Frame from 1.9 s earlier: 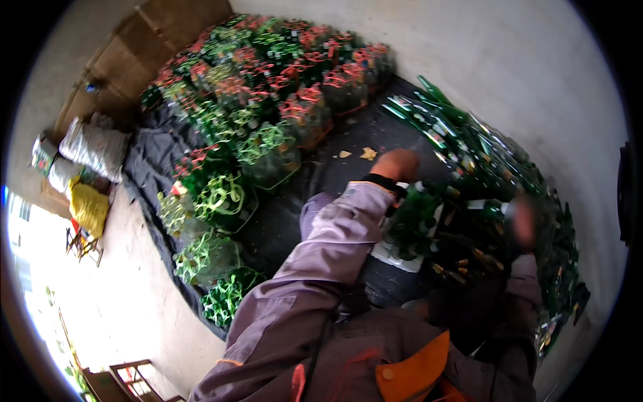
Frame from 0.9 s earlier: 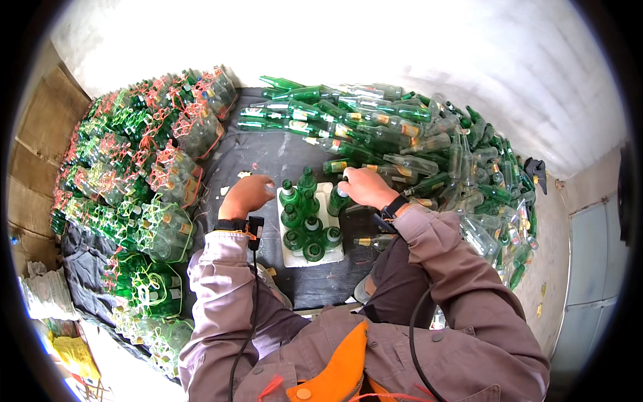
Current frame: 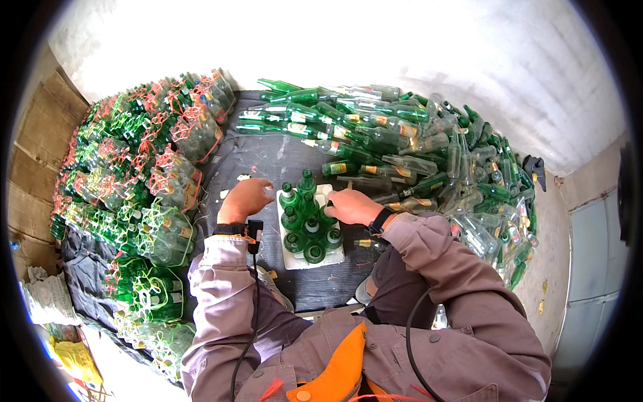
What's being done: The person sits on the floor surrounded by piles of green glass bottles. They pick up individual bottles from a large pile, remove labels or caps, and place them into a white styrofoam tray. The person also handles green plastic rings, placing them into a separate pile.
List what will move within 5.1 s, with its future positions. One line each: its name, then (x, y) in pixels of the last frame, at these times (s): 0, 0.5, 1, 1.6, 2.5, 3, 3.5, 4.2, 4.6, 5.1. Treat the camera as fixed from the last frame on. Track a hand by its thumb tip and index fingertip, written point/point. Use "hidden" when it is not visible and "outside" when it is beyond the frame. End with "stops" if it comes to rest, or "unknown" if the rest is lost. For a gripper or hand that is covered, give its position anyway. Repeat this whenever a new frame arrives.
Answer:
green glass bottle: (429, 186) (429, 186) (429, 186) (429, 186) (429, 187) (433, 190) (421, 186) (458, 144) (411, 144) (380, 153)
left hand: (270, 200)/(270, 188) (270, 200)/(268, 189) (267, 203)/(266, 192) (266, 201)/(265, 189) (267, 202)/(266, 192) (268, 203)/(267, 190) (259, 205)/(259, 193) (244, 198)/(245, 189) (242, 199)/(242, 192) (253, 204)/(251, 193)
right hand: (327, 210)/(336, 204) (337, 195)/(343, 195) (383, 150)/(382, 152) (418, 184)/(417, 187) (396, 192)/(396, 195) (409, 191)/(407, 193) (409, 197)/(415, 195) (450, 128)/(446, 127) (400, 135)/(402, 131) (369, 149)/(370, 143)

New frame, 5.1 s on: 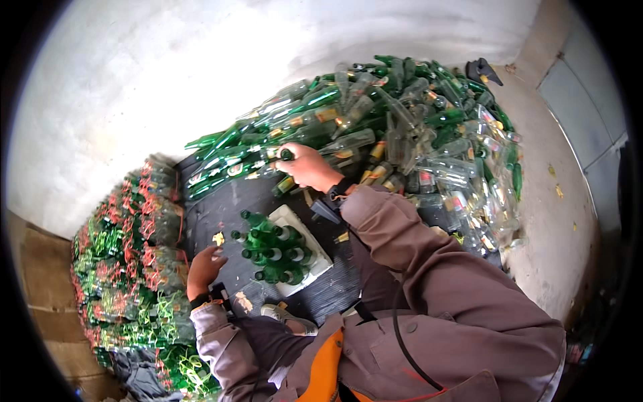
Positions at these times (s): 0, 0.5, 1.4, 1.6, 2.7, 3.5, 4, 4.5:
green glass bottle: (288, 163) (273, 191) (273, 217) stops
left hand: (223, 261)/(219, 252) (228, 260)/(223, 250) (230, 259)/(225, 249) (230, 260)/(225, 249) (248, 360)/(242, 356) (354, 383)/(352, 384) (384, 383)/(382, 382) (372, 398)/(373, 399)
right hand: (276, 165)/(278, 158) (263, 191)/(265, 188) (264, 221)/(264, 215) (264, 221)/(265, 214) (250, 207)/(252, 207) (278, 179)/(276, 179) (314, 162)/(306, 161) (323, 154)/(310, 148)

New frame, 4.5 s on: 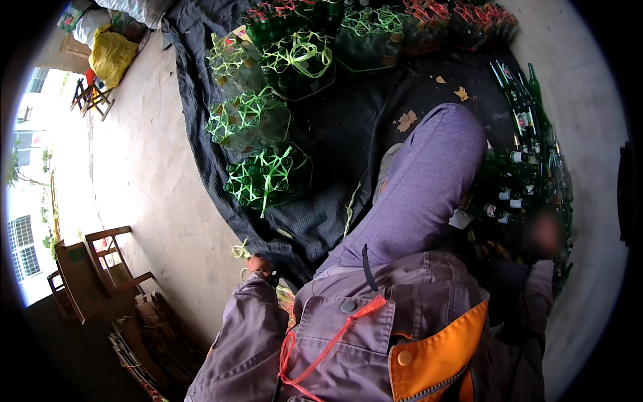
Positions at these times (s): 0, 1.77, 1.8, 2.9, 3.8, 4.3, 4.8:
light green plastic twine: (243, 253) (422, 146) (424, 147) (491, 117) (455, 119) (425, 85) (456, 100)
left hand: (265, 263)/(261, 262) (440, 78)/(447, 64) (445, 76)/(452, 63) (415, 136)/(415, 145) (398, 113)/(397, 115) (418, 115)/(421, 99) (392, 135)/(405, 115)
right hand: (538, 224)/(543, 213) (583, 182)/(579, 176) (577, 171)/(571, 164) (529, 104)/(519, 104) (492, 92)/(481, 90) (430, 97)/(428, 104) (484, 83)/(478, 89)

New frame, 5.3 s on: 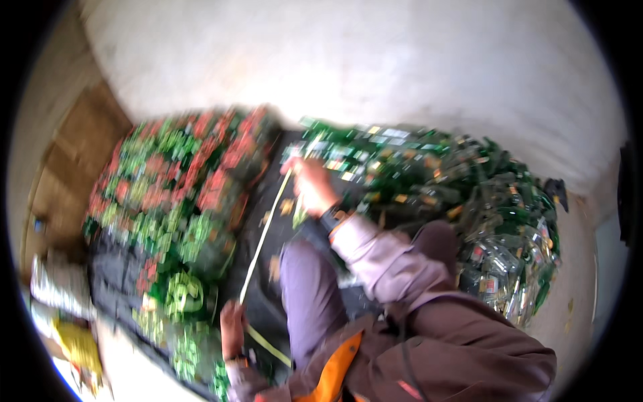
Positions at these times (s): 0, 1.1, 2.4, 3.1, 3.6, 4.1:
light green plastic twine: (268, 226) (265, 266) (277, 248) (267, 248) (264, 247) (285, 214)
left hand: (238, 304)/(242, 313) (248, 270)/(251, 270) (263, 316)/(268, 318) (252, 267)/(251, 265) (249, 286)/(258, 289) (264, 317)/(271, 318)
right hand: (294, 158)/(290, 170) (247, 263)/(252, 266) (268, 202)/(267, 205) (250, 259)/(253, 259) (259, 226)/(264, 232) (287, 174)/(286, 175)

